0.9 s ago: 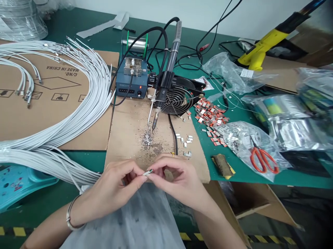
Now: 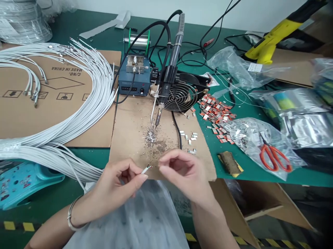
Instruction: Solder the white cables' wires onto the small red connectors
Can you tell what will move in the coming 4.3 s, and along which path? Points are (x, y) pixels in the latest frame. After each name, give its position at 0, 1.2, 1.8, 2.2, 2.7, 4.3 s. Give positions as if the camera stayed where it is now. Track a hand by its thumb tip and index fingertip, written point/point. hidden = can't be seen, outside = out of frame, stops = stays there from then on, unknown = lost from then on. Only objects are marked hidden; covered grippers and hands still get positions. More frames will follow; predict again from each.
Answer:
white cable with stripped end: (145, 171) (143, 170) (146, 172) (145, 174) (151, 181) (149, 185)
orange-handled scissors: (271, 153) (285, 154) (249, 180) (265, 197) (175, 207) (217, 197)
left hand: (144, 176)/(137, 183) (150, 172)/(138, 171) (152, 173)/(144, 175) (152, 174)/(143, 176) (150, 183)/(156, 173) (147, 187)/(155, 186)
right hand: (162, 165)/(164, 162) (281, 160)/(285, 157) (229, 174)/(220, 169) (239, 204)/(205, 181) (173, 209)/(168, 200) (210, 196)/(209, 196)

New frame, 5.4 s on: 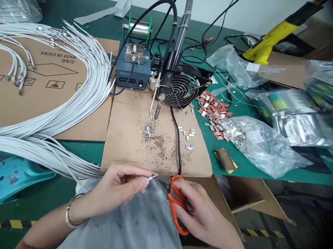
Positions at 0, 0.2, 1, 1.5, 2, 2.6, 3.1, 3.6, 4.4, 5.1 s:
white cable with stripped end: (149, 178) (150, 183) (149, 186) (151, 185) (151, 185) (151, 185) (151, 187) (144, 186) (153, 183) (155, 185)
orange-handled scissors: (175, 199) (176, 201) (177, 203) (176, 205) (177, 205) (178, 202) (179, 204) (278, 229) (252, 211) (177, 212)
left hand: (150, 179)/(156, 176) (149, 184)/(159, 181) (147, 184)/(159, 183) (150, 184)/(161, 181) (152, 184)/(161, 182) (151, 184)/(162, 184) (151, 186)/(162, 185) (147, 186)/(155, 188) (154, 185)/(158, 186) (153, 186)/(163, 182)
right hand: (176, 199)/(168, 190) (175, 201)/(167, 190) (178, 204)/(171, 200) (170, 205)/(174, 207) (172, 204)/(171, 204) (175, 204)/(173, 199) (177, 204)/(172, 196) (254, 202)/(242, 209) (229, 196)/(236, 198) (171, 212)/(171, 210)

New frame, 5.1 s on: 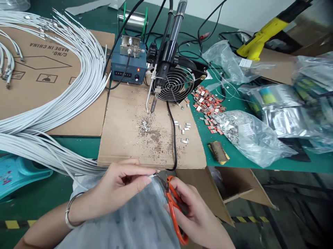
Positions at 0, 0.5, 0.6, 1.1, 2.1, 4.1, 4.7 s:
white cable with stripped end: (151, 176) (149, 172) (147, 169) (145, 170) (140, 161) (145, 164) (147, 170)
orange-handled scissors: (173, 202) (169, 196) (173, 189) (165, 190) (172, 188) hidden (171, 192)
left hand: (149, 177)/(159, 173) (146, 172)/(156, 170) (145, 170)/(155, 166) (146, 171)/(154, 170) (139, 161)/(145, 169) (143, 164)/(151, 170) (147, 171)/(156, 165)
right hand: (167, 202)/(167, 200) (165, 195)/(164, 195) (166, 191)/(167, 191) (160, 192)/(160, 191) (161, 189)/(163, 183) unknown

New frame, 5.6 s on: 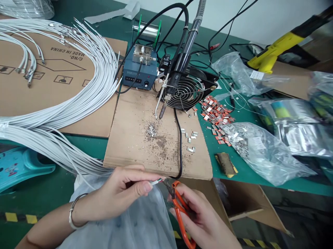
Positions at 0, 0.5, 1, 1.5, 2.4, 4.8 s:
white cable with stripped end: (154, 183) (155, 185) (151, 181) (154, 165) (155, 171) (154, 189)
orange-handled scissors: (180, 206) (180, 208) (167, 205) (185, 205) (173, 200) hidden
left hand: (153, 183)/(166, 179) (149, 186)/(166, 181) (153, 181)/(139, 192) (152, 167)/(160, 174) (155, 173)/(148, 189) (159, 190)/(149, 195)
right hand: (175, 207)/(170, 204) (179, 207)/(172, 199) (166, 203)/(164, 199) (175, 198)/(174, 190) (169, 201)/(165, 193) unknown

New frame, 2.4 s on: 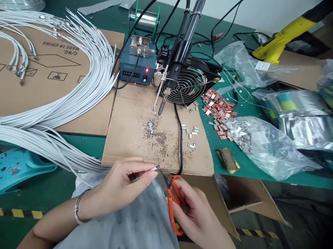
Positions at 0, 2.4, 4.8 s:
white cable with stripped end: (154, 169) (153, 189) (71, 218)
left hand: (154, 171)/(146, 188) (157, 191)/(148, 195) (53, 239)/(80, 221)

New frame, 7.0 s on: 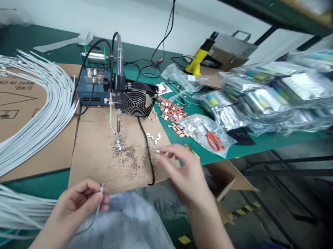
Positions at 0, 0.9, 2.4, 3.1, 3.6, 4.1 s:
white cable with stripped end: (98, 207) (89, 167) (92, 161) stops
left hand: (108, 191)/(102, 196) (113, 142)/(110, 144) (117, 138)/(117, 141) stops
right hand: (159, 154)/(156, 151) (153, 115)/(154, 114) (121, 134)/(122, 134) stops

